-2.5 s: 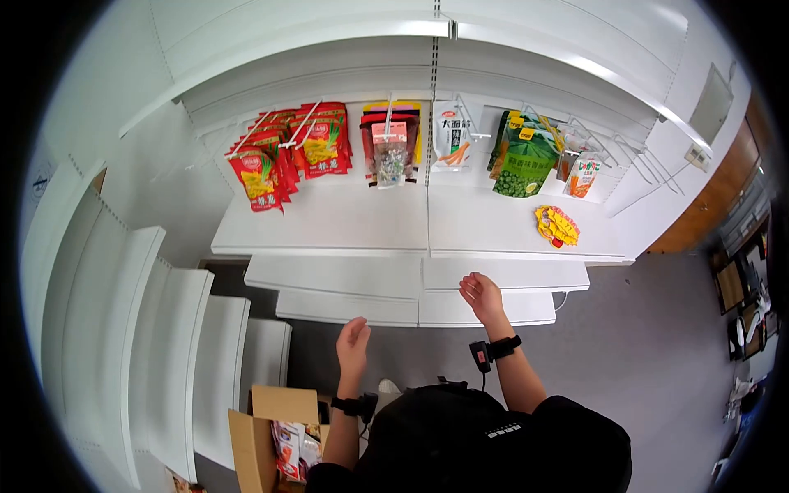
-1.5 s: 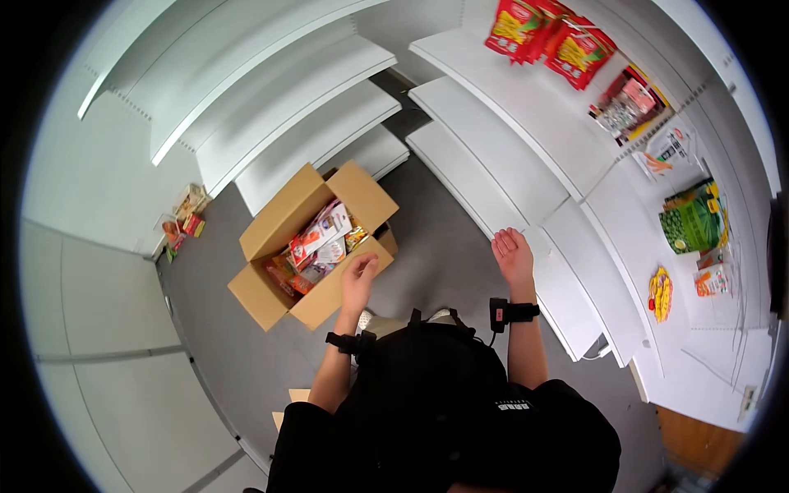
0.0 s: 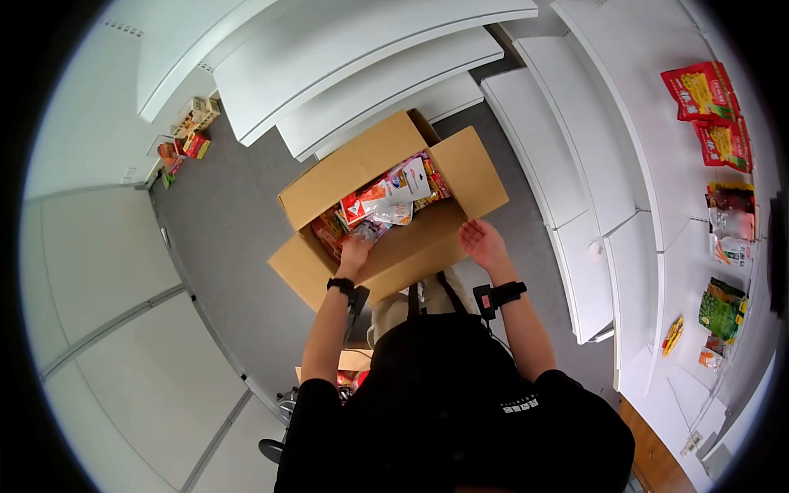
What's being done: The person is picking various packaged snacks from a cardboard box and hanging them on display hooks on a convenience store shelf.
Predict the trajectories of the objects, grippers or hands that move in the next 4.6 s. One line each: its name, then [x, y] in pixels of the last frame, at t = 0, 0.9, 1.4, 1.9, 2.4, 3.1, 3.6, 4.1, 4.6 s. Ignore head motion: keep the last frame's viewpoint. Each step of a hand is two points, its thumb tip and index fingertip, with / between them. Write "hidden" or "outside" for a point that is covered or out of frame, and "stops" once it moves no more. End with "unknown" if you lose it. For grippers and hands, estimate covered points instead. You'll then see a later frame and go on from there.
red and white packet of brown snack strips: hidden hidden [381, 191] [399, 242] [386, 269] [440, 268] [531, 276] [614, 316] [634, 356]
left hand: [370, 240]/[366, 238] [392, 192]/[373, 189] [383, 208]/[374, 209] [374, 247]/[367, 254] [349, 277]/[354, 275] [392, 268]/[394, 262] [502, 291]/[492, 256] [579, 333]/[596, 309] [613, 352]/[613, 343]
right hand: [479, 220]/[471, 222] [506, 232]/[498, 234] [487, 226]/[479, 229] [453, 243]/[443, 246] [424, 276]/[421, 257] [465, 291]/[460, 277] [550, 300]/[541, 288] [617, 336]/[608, 324] [643, 372]/[638, 362]

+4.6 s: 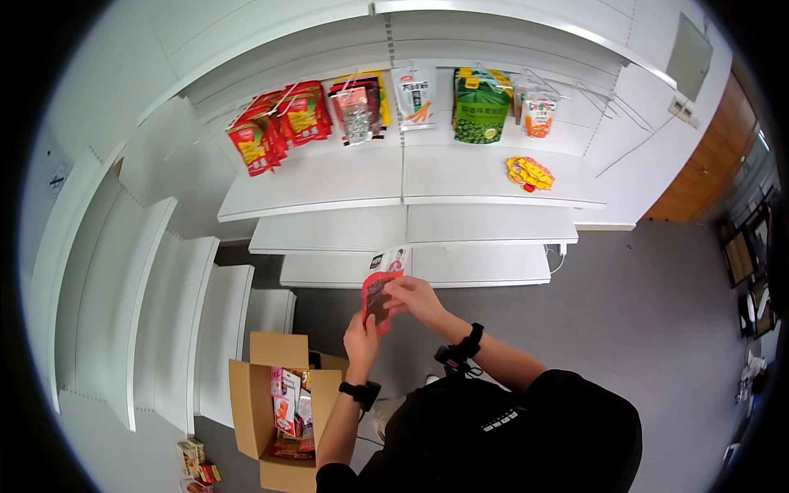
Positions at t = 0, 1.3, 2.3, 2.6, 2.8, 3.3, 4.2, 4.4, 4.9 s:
red and white packet of brown snack strips: [385, 291] [416, 207] [419, 131] [416, 127] [417, 127] [415, 119] [413, 103] stops
left hand: [371, 316]/[369, 312] [403, 225]/[408, 221] [399, 170]/[401, 162] [398, 166]/[399, 157] [398, 166]/[398, 158] [391, 165]/[388, 156] [370, 184]/[366, 181] [367, 191]/[362, 189] [351, 248]/[350, 244]
right hand: [391, 285]/[387, 288] [446, 218]/[442, 217] [440, 138]/[438, 137] [438, 135]/[436, 135] [437, 133]/[435, 133] [434, 123]/[433, 122] [428, 106]/[428, 108] [428, 109]/[428, 110] [433, 154]/[441, 154]

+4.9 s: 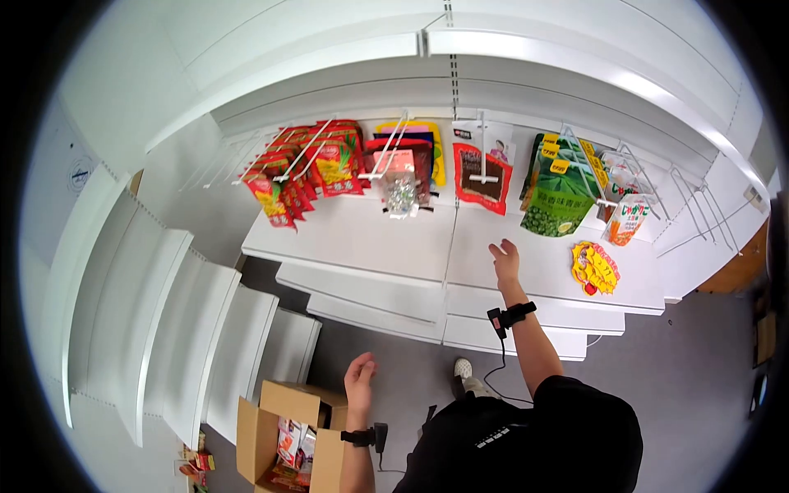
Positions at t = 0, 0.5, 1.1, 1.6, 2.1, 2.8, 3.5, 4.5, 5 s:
pink snack pouch: hidden hidden [280, 418] [280, 418] [280, 418] [280, 418] [280, 418] [259, 455] [277, 437]
left hand: [370, 363]/[370, 355] [331, 448]/[333, 441] outside outside outside [285, 457]/[290, 456] [281, 428]/[286, 426] [274, 460]/[274, 461] [292, 457]/[289, 455]
right hand: [490, 245]/[500, 242] [439, 323]/[439, 322] [344, 382]/[346, 382] [303, 415]/[304, 416] [293, 424]/[295, 427] [306, 438]/[306, 443] [325, 453]/[327, 456] [298, 440]/[298, 443] [275, 443]/[284, 440]

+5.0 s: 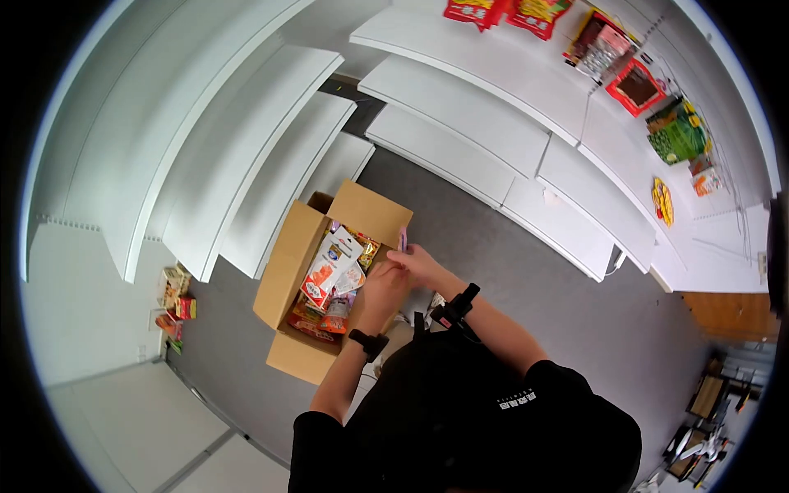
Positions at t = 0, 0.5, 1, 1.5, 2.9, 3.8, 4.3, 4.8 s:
pink snack pouch: [403, 242] [460, 205] [500, 194] [537, 162] [607, 72] [607, 57] [604, 52] [604, 51]
left hand: [407, 276]/[404, 272] [441, 248]/[439, 247] [484, 215]/[484, 217] [519, 171]/[520, 166] [584, 80]/[584, 79] [569, 78]/[569, 77] [543, 90]/[543, 93] [505, 112]/[506, 124]
right hand: [390, 252]/[391, 252] [472, 223]/[461, 214] [516, 217]/[500, 207] [550, 188]/[535, 183] [614, 93]/[612, 88] [613, 73]/[609, 70] [611, 69]/[605, 69] [593, 135]/[584, 133]

